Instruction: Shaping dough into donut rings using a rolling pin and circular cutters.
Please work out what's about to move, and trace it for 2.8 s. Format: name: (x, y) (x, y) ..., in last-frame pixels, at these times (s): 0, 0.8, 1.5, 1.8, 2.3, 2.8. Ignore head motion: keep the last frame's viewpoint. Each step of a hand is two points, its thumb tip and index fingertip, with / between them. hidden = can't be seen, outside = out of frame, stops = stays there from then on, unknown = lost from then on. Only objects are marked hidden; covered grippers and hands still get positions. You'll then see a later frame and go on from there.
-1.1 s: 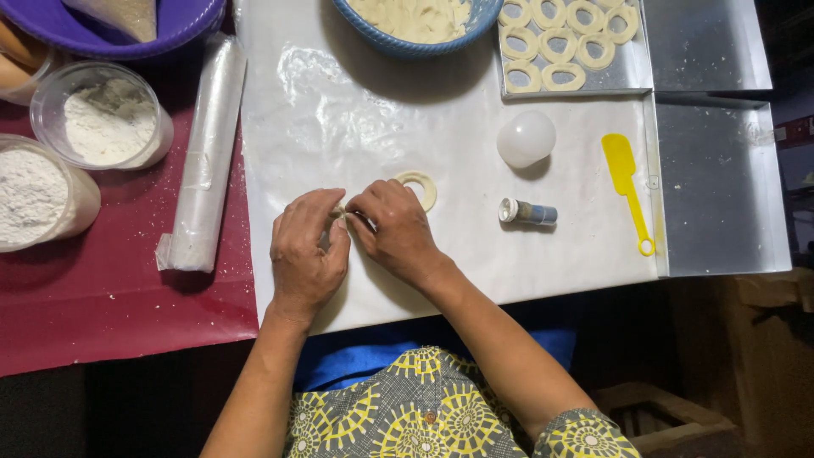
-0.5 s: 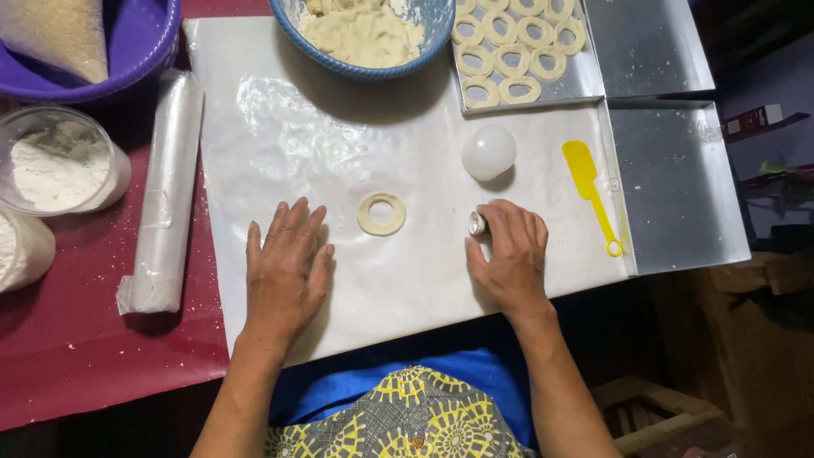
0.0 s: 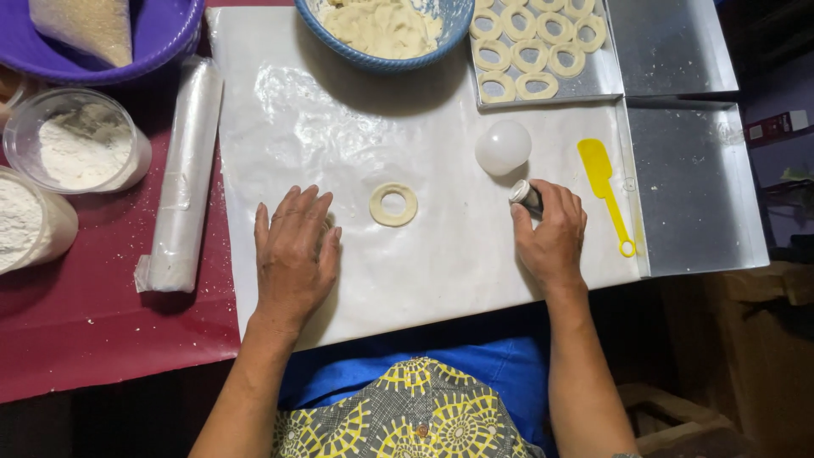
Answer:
dough ring: (393, 204) (389, 201) (392, 203) (395, 205) (393, 204) (414, 203)
left hand: (333, 233)/(328, 197) (380, 193)/(377, 185) (381, 198)/(379, 176) (382, 197)/(380, 190) (378, 200)/(376, 193) (393, 201)/(396, 188)
right hand: (515, 208)/(530, 183) (399, 195)/(398, 179) (405, 198)/(401, 173) (410, 204)/(414, 197) (411, 209)/(412, 206) (427, 205)/(426, 196)

